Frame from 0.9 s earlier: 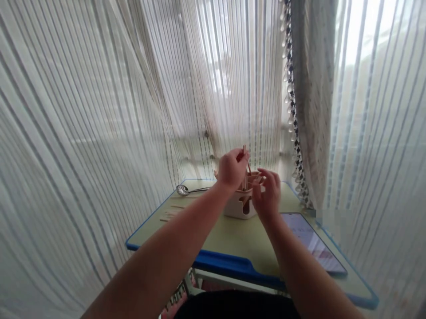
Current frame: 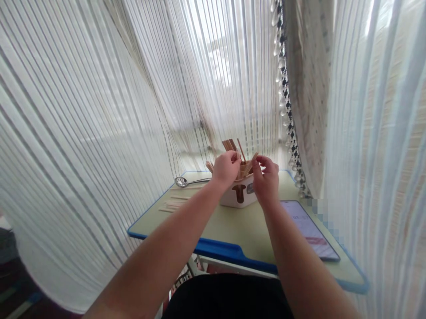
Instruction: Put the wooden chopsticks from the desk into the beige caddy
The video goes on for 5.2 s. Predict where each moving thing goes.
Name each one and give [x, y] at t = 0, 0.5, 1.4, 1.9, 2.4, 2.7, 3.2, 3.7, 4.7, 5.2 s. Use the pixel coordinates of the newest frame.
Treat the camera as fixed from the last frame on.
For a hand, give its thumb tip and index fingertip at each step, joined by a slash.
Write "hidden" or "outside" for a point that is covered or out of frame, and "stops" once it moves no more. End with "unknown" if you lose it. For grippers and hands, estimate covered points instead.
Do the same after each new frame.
wrapped pair of pale wooden chopsticks: hidden hidden hidden hidden [191, 209] [192, 204] [198, 202] [201, 200] [203, 194] [198, 205]
left hand: [241, 160]/[242, 159] [242, 172]/[245, 170] [180, 195]/[180, 185] [171, 204]/[170, 200] [168, 207]/[174, 207] [172, 203]/[176, 200] [177, 203]/[179, 206] [178, 200]/[178, 199] [179, 199]/[183, 196] [177, 199]/[180, 196]
right hand: [256, 163]/[254, 159] [252, 169]/[249, 163] [222, 197]/[220, 188] [200, 221]/[198, 221] [205, 218]/[210, 221] [209, 206]/[212, 206] [213, 200]/[213, 196] [217, 197]/[218, 194] [221, 194]/[224, 188] [214, 214]/[218, 214]

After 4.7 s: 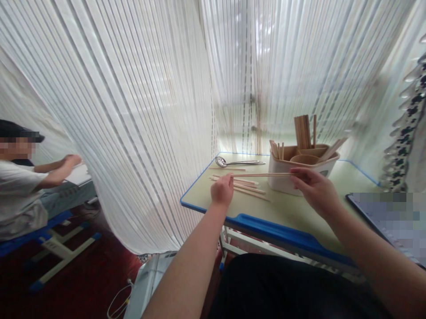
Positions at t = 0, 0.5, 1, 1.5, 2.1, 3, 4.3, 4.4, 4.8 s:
wrapped pair of pale wooden chopsticks: [262, 175] [253, 185] [314, 114] [318, 119] [320, 117] [328, 151] hidden hidden hidden
left hand: [231, 177]/[232, 174] [230, 176]/[230, 174] [246, 169]/[241, 162] [326, 120]/[320, 122] [326, 118]/[319, 119] [326, 152]/[325, 153] [327, 167]/[325, 153] [306, 170]/[303, 154] [206, 176]/[206, 171]
right hand: [291, 177]/[290, 171] [276, 197]/[276, 198] [318, 145]/[310, 146] [315, 154]/[311, 152] [332, 152]/[325, 150] [336, 151]/[322, 150] [356, 155]/[391, 139] [348, 162]/[387, 142] [258, 201]/[252, 200]

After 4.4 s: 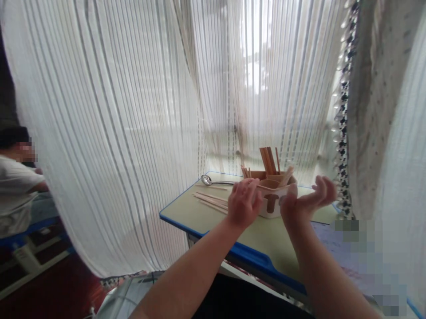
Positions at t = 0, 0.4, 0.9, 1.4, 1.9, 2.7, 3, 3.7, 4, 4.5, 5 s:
wrapped pair of pale wooden chopsticks: hidden hidden [214, 213] [219, 206] [217, 206] [215, 204] [214, 205] [232, 195] [233, 196] [233, 193] [234, 193]
left hand: [260, 193]/[259, 179] [188, 192]/[189, 187] [189, 192]/[190, 191] [202, 188]/[205, 191] [203, 192]/[205, 190] [196, 189]/[197, 189] [194, 187]/[195, 189] [211, 202]/[212, 201] stops
right hand: [291, 189]/[315, 176] [228, 220]/[225, 219] [233, 217]/[233, 221] [237, 212]/[237, 214] [234, 215]/[232, 213] [236, 218]/[231, 212] [231, 223]/[229, 216] [248, 193]/[248, 187] [248, 195]/[251, 188] [254, 189]/[255, 186] [256, 186]/[257, 184]

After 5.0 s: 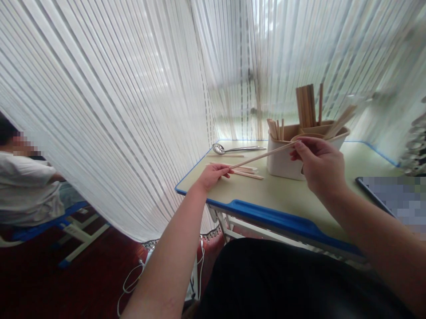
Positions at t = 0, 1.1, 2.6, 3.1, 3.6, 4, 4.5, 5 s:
wrapped pair of pale wooden chopsticks: [261, 156] [319, 114] [343, 126] hidden hidden hidden hidden hidden
wrapped pair of pale wooden chopsticks: hidden hidden hidden [239, 174] [237, 180] [246, 169] [261, 163] [257, 153]
left hand: [231, 169]/[233, 171] [311, 137]/[307, 139] [338, 126]/[335, 117] [218, 165]/[218, 164] [215, 169]/[217, 165] [222, 170]/[225, 164] [242, 176]/[240, 173] [241, 166]/[242, 166]
right hand: [296, 142]/[294, 140] [389, 120]/[382, 115] [369, 132]/[366, 120] [259, 184]/[250, 177] [259, 182]/[255, 183] [270, 166]/[266, 164] [285, 160]/[286, 156] [288, 160]/[294, 145]

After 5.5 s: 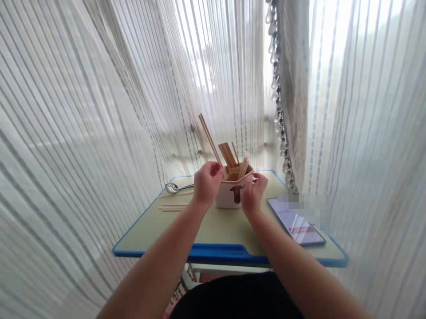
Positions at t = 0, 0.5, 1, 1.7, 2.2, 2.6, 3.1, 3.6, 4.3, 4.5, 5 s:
wrapped pair of pale wooden chopsticks: [211, 144] [235, 153] [245, 166] [239, 172] hidden hidden hidden hidden hidden hidden hidden
wrapped pair of pale wooden chopsticks: hidden hidden hidden hidden hidden [182, 212] [188, 219] [192, 213] [194, 178] [222, 156] [259, 156]
left hand: [223, 168]/[220, 167] [238, 172]/[235, 168] [241, 173]/[239, 175] [234, 175]/[236, 175] [228, 180]/[224, 170] [170, 211]/[169, 205] [170, 216]/[171, 215] [178, 216]/[181, 215] [192, 200]/[194, 197] [216, 187]/[219, 182] [225, 181]/[231, 172]
right hand: [250, 178]/[251, 175] [249, 181]/[246, 169] [249, 178]/[243, 169] [247, 178]/[245, 170] [246, 182]/[251, 172] [203, 221]/[195, 215] [207, 217]/[203, 215] [210, 212]/[210, 209] [192, 169]/[195, 169] [223, 150]/[226, 146] [262, 151]/[264, 149]

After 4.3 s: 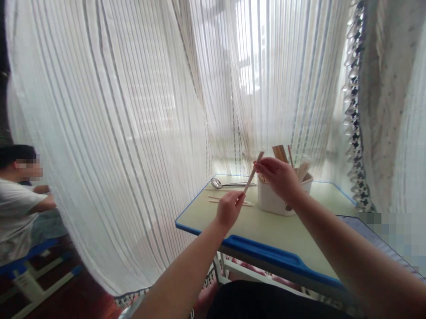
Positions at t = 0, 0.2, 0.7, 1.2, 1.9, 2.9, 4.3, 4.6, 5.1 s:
wrapped pair of pale wooden chopsticks: [252, 175] [285, 157] [333, 160] [298, 170] hidden hidden hidden hidden hidden
wrapped pair of pale wooden chopsticks: hidden [228, 201] [228, 201] [228, 201] [228, 201] [240, 207] [254, 160] [275, 153] [292, 174]
left hand: [244, 196]/[244, 193] [271, 187]/[274, 182] [281, 183]/[290, 175] [288, 190]/[294, 178] [280, 191]/[285, 183] [235, 197]/[234, 200] [258, 172]/[257, 171] [280, 161]/[278, 161] [283, 178]/[285, 174]
right hand: [254, 165]/[254, 166] [288, 151]/[290, 147] [337, 156]/[339, 154] [294, 174]/[294, 177] [298, 173]/[317, 155] [254, 214]/[252, 203] [307, 182]/[309, 173] [309, 181]/[310, 171] [305, 183]/[309, 175]

